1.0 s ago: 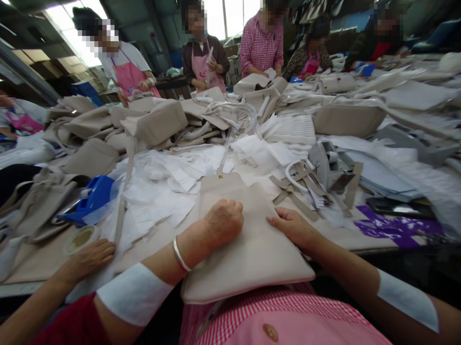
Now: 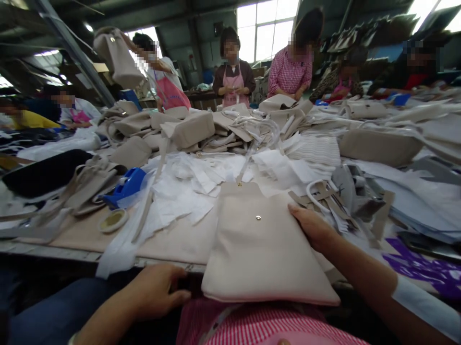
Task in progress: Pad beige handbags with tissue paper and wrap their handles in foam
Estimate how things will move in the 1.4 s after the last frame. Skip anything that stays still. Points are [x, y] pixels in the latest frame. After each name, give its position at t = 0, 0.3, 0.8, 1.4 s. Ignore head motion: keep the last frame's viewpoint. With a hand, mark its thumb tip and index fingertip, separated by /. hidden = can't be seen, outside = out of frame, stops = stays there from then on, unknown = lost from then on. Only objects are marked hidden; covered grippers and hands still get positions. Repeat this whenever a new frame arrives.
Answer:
left hand: [185, 283]/[184, 280] [217, 210]/[215, 218] [224, 212]/[222, 212] [235, 204]/[228, 209]
right hand: [287, 207]/[278, 214] [275, 213]/[274, 214] [269, 215]/[273, 216] [265, 210]/[267, 210]

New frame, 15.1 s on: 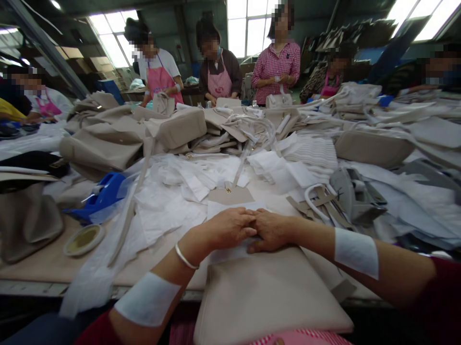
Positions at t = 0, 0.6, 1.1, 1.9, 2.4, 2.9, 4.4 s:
white tissue paper sheet: [234, 235] [247, 233] [248, 241] [250, 240] [248, 240] [250, 238] [242, 246]
left hand: [249, 229]/[258, 219] [251, 256]/[256, 228] [254, 264]/[257, 232] [253, 258]/[254, 229] stops
right hand: [251, 255]/[234, 235] [270, 211]/[260, 202] [256, 247]/[245, 221] [284, 267]/[272, 260] [276, 250]/[276, 261] [276, 250]/[275, 259] [234, 277]/[237, 278]

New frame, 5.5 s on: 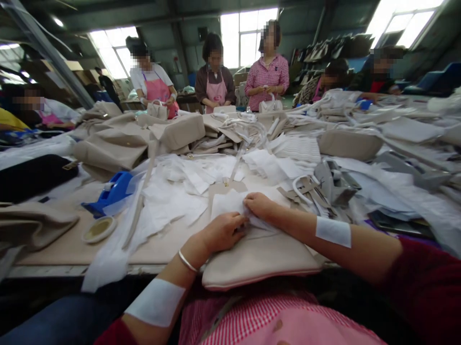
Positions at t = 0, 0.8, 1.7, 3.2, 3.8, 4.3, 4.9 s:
white tissue paper sheet: [234, 213] [247, 214] [246, 207] stops
white tissue paper sheet: [256, 209] [297, 195] [349, 203] [370, 192] [390, 186] [390, 186] hidden
left hand: [244, 233]/[250, 226] [258, 218]/[256, 210] [252, 211]/[252, 199] [251, 211]/[252, 200] [251, 211]/[253, 199] [253, 211]/[254, 199] [259, 217]/[257, 202]
right hand: [247, 202]/[247, 206] [322, 200]/[316, 185] [387, 213]/[380, 213] [378, 186]/[372, 181] unknown

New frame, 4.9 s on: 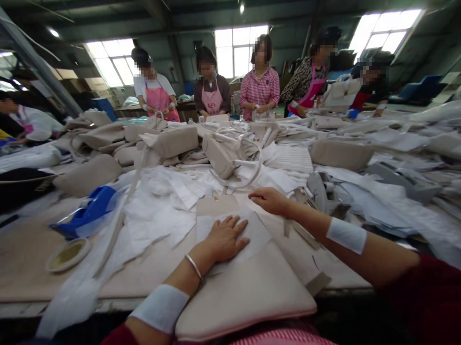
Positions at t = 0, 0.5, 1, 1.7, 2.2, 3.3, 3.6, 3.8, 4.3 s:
white tissue paper sheet: [232, 240] [229, 240] [230, 239] [230, 240] [234, 243] [229, 255] [229, 262] [227, 263] [231, 259]
left hand: [249, 241]/[247, 222] [243, 237]/[242, 223] [237, 246]/[236, 226] [238, 246]/[239, 226] [240, 247]/[240, 226] [209, 251]/[193, 237] [210, 258]/[196, 241] [211, 257]/[199, 238] [214, 258]/[199, 240]
right hand: [252, 199]/[246, 200] [231, 221]/[227, 216] [234, 221]/[228, 214] [215, 199]/[216, 195] [215, 209]/[218, 212] [234, 234]/[242, 243] [235, 244]/[241, 251] [240, 253]/[242, 252] [241, 247]/[239, 249]

